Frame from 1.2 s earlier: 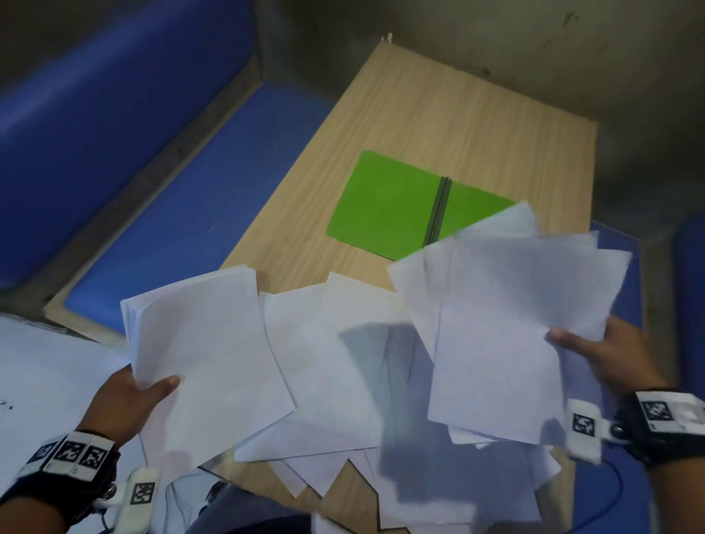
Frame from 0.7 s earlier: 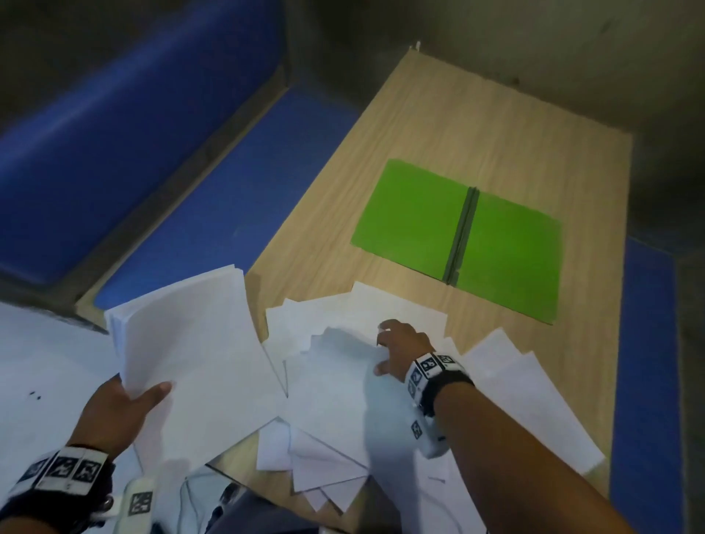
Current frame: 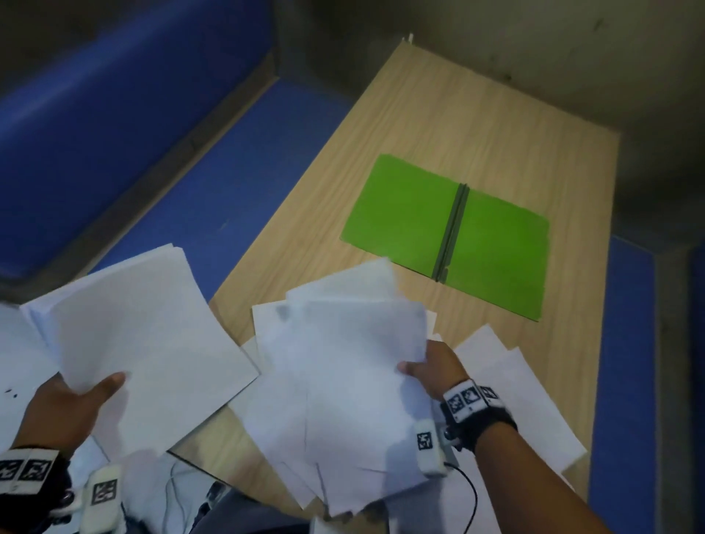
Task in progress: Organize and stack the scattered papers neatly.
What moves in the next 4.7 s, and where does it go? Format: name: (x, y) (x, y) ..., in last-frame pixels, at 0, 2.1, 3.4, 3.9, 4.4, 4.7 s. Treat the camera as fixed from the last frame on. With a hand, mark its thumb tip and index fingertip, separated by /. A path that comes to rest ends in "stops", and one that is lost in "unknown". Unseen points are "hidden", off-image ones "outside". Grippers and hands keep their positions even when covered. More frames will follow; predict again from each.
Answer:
thick stack of white papers: (143, 350) (220, 366) (273, 344) (387, 399) (466, 381) (441, 398)
loose bunch of white sheets: (352, 385) (440, 485) (562, 424) (454, 409) hidden hidden
left hand: (114, 383)/(94, 385) (190, 387)/(179, 389) (249, 355)/(242, 344) (352, 383)/(353, 382) (380, 381)/(390, 372) (388, 409)/(397, 366)
right hand: (399, 364)/(403, 354) (479, 444)/(457, 425) (627, 433)/(627, 382) (497, 448)/(489, 434) (528, 412)/(520, 418) (474, 422)/(489, 397)

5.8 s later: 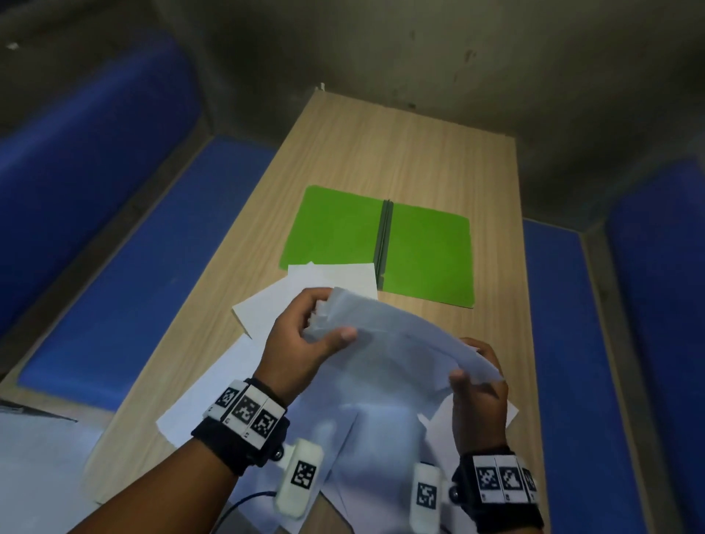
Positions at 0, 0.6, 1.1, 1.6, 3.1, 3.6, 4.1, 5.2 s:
thick stack of white papers: (391, 358) (382, 378) (391, 349) (387, 357) (168, 403) (168, 405) (123, 408) (163, 420)
loose bunch of white sheets: (308, 288) (308, 288) (308, 288) (308, 288) (292, 318) (280, 329) (311, 234) (374, 389)
left hand: (353, 330)/(338, 303) (332, 321)/(324, 309) (343, 353)/(335, 329) (356, 361)/(343, 342) (142, 408)/(125, 431) (134, 411)/(122, 428) (93, 420)/(75, 440) unknown
right hand: (456, 372)/(449, 350) (468, 358)/(439, 353) (416, 354)/(428, 354) (400, 365)/(428, 357) (348, 322)/(360, 314) (330, 337)/(345, 317) (365, 275)/(367, 278) (426, 410)/(442, 415)

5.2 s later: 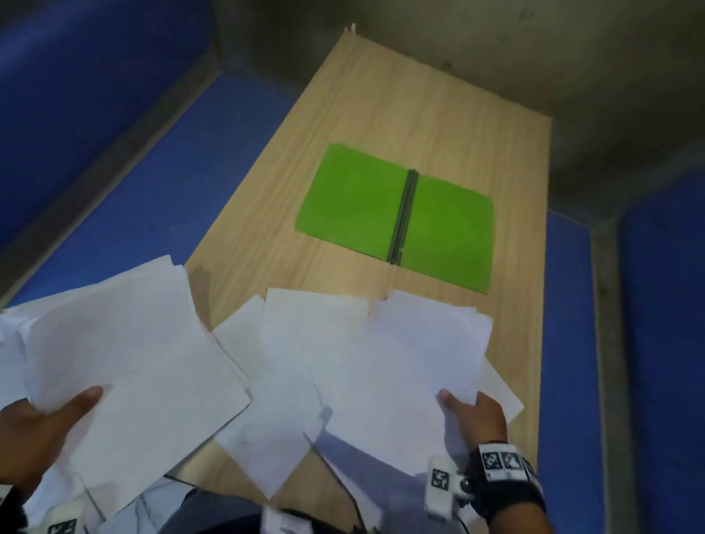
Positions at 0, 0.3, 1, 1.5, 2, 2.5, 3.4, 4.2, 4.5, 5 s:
thick stack of white papers: (169, 376) (178, 379) (207, 380) (208, 383) (203, 384) (196, 389) (174, 384) (173, 384) (174, 388) (105, 396)
loose bunch of white sheets: (408, 374) (437, 402) (457, 407) (360, 423) (426, 455) (415, 471) (399, 396) (321, 368) (318, 371) (375, 341)
right hand: (440, 392)/(452, 398) (453, 423)/(467, 447) (497, 410)/(500, 419) (402, 417)/(417, 394) (472, 410)/(469, 413) (423, 430)/(392, 399) (437, 354)/(439, 346) (354, 369)/(384, 361) (358, 373)/(386, 349) (417, 343)/(424, 334)

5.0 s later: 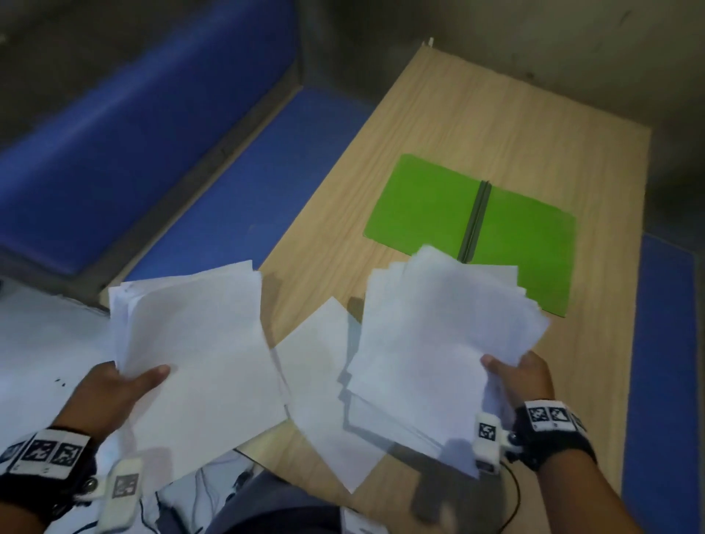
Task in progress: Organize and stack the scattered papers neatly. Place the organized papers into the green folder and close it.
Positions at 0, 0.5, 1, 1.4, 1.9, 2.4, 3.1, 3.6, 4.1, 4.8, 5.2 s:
thick stack of white papers: (198, 369) (215, 378) (202, 356) (289, 340) (444, 407) (463, 361) (478, 379) (473, 376) (460, 378) (457, 346) (527, 367)
loose bunch of white sheets: (441, 352) (351, 401) (380, 401) (423, 367) hidden hidden hidden hidden hidden hidden hidden
left hand: (176, 366)/(156, 383) (192, 377)/(179, 392) (178, 358)/(165, 373) (285, 352)/(280, 347) (378, 330)/(409, 363) (430, 367)/(418, 333) (441, 305)/(429, 318) (439, 325)/(424, 315) (423, 374)/(414, 354) (439, 312)/(433, 302) (452, 272)/(438, 243)
right hand: (485, 360)/(492, 351) (386, 368)/(400, 349) (423, 377)/(416, 358) (477, 383)/(482, 355) (484, 414)/(509, 391) (481, 384)/(511, 364) (582, 374)/(559, 381) (552, 383)/(541, 382) (480, 392)/(499, 396) (494, 403)/(498, 389) (549, 429)/(559, 413)

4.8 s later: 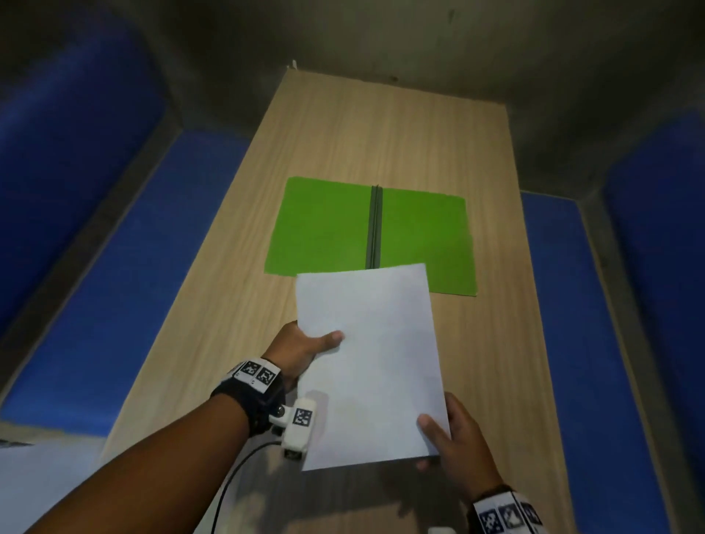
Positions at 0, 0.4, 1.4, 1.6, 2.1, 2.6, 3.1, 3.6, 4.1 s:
green folder: (373, 232) (374, 234) (321, 406) (323, 405) (323, 401) (378, 424) (387, 416) (362, 351) (369, 319)
thick stack of white papers: (371, 366) (446, 362) (399, 413) (390, 413) (388, 407) (412, 416) hidden hidden hidden
left hand: (345, 336)/(338, 326) (359, 286)/(340, 259) (250, 529)/(268, 469) (230, 421)/(191, 396) (215, 417)/(185, 412) (319, 462)/(322, 447) (323, 455)/(326, 445) (309, 377)/(308, 363) (317, 349)/(310, 335)
right hand: (418, 414)/(421, 395) (480, 417)/(485, 397) (442, 468)/(446, 448) (432, 468)/(436, 452) (424, 455)/(447, 437) (462, 424)/(442, 444) (440, 471)/(437, 456) (415, 401)/(411, 385) (421, 365)/(433, 340)

